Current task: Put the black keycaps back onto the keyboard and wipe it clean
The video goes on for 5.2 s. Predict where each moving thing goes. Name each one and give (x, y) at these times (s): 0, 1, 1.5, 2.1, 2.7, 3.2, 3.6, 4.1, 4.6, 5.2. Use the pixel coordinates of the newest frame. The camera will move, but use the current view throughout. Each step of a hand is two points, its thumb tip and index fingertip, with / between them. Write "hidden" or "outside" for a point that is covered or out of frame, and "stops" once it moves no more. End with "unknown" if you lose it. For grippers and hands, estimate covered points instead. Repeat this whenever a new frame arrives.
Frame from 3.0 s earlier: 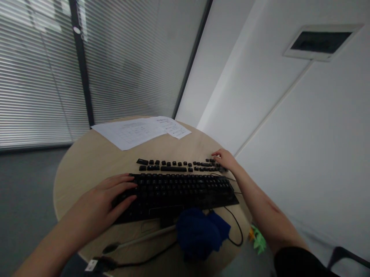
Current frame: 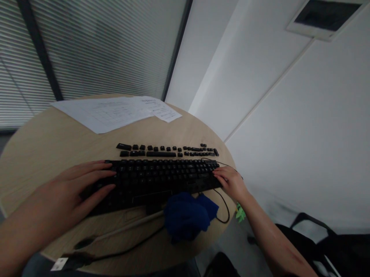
small black keycap: (202, 145) (202, 145) (202, 145) (202, 145) (202, 145) (199, 144) (196, 144) (218, 171) (217, 173) (215, 173)
right hand: (216, 175)/(212, 175) (216, 173)/(215, 171) (215, 174)/(212, 174) (213, 176)/(212, 177) (213, 148)/(209, 147) (203, 146)/(201, 145) (203, 147)/(200, 144) (221, 174)/(216, 172) stops

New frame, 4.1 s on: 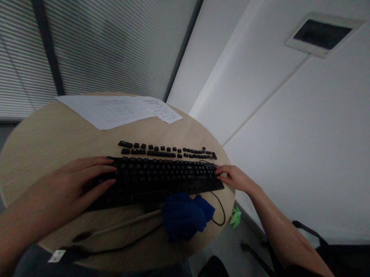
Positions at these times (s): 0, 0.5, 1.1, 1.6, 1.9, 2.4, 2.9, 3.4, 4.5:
small black keycap: (204, 148) (204, 148) (204, 148) (204, 148) (204, 148) (204, 148) (202, 146) (218, 169) hidden
right hand: (219, 177)/(214, 175) (216, 176)/(212, 175) (217, 177)/(212, 176) (215, 181)/(211, 175) (215, 180)/(211, 174) (208, 148)/(206, 147) (203, 147)/(202, 146) (219, 173)/(216, 171) (216, 187)/(213, 178)

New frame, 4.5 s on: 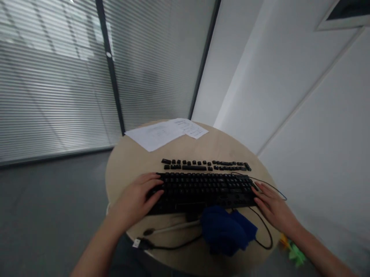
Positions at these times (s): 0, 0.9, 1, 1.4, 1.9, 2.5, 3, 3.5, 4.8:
wide black Shift keycap: (166, 161) (166, 161) (167, 161) (168, 161) (156, 185) (163, 194) stops
left hand: (162, 190)/(164, 184) (159, 160)/(161, 159) (160, 161)/(162, 161) (162, 164)/(166, 162) (143, 192)/(146, 190) (148, 204)/(156, 202) (148, 204)/(158, 202) (154, 204)/(159, 199) (149, 207)/(156, 204)
right hand: (255, 199)/(250, 189) (204, 171)/(199, 172) (205, 170)/(200, 172) (208, 168)/(202, 171) (203, 172)/(198, 175) (202, 174)/(196, 177) stops

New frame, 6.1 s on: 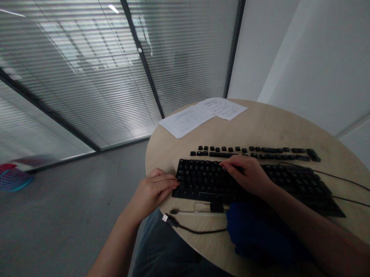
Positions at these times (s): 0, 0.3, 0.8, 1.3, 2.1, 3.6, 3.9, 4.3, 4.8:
left hand: (174, 187)/(181, 186) (175, 187)/(182, 187) (175, 187)/(182, 187) (176, 187)/(182, 183) (176, 185)/(179, 183) (176, 186)/(182, 185) (176, 187)/(183, 186) (179, 189)/(183, 187) (187, 199)/(189, 189)

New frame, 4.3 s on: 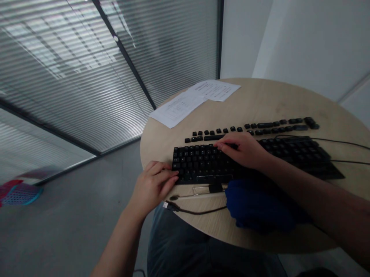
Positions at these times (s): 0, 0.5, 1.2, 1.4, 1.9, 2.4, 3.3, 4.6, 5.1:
black letter keycap: (194, 133) (194, 133) (194, 133) (194, 133) (194, 133) (194, 134) (195, 133) (189, 174) hidden
left hand: (175, 177)/(178, 175) (183, 185)/(184, 175) (182, 180)/(184, 174) (182, 181)/(184, 179) (169, 148)/(173, 143) (170, 173)/(179, 152) (174, 171)/(182, 152) (174, 168)/(179, 153) (180, 166)/(182, 150)
right hand: (219, 146)/(214, 149) (218, 146)/(214, 149) (218, 146)/(213, 149) (218, 145)/(213, 149) (196, 132)/(194, 134) (193, 134)/(192, 134) (195, 134)/(193, 134) (188, 176)/(188, 178) (190, 159)/(193, 164)

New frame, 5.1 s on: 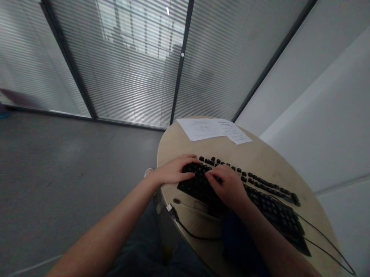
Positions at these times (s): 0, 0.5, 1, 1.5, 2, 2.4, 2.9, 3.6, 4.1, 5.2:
black letter keycap: (213, 158) (213, 158) (213, 157) (213, 158) (203, 185) (203, 187) (203, 187) (202, 187) hidden hidden
left hand: (194, 175)/(200, 163) (197, 184)/(205, 166) (198, 183)/(205, 167) (198, 177)/(204, 165) (196, 164)/(200, 159) (196, 164)/(200, 158) (195, 164)/(199, 159) (197, 166)/(200, 160) (199, 173)/(201, 162) (198, 180)/(204, 167)
right hand: (208, 173)/(206, 179) (221, 158)/(219, 157) (215, 159)/(214, 158) (214, 160)/(212, 160) (204, 187)/(202, 188) (204, 188)/(200, 190) (202, 190)/(201, 190) (202, 188)/(201, 190) (220, 168)/(216, 168) (219, 160)/(216, 158)

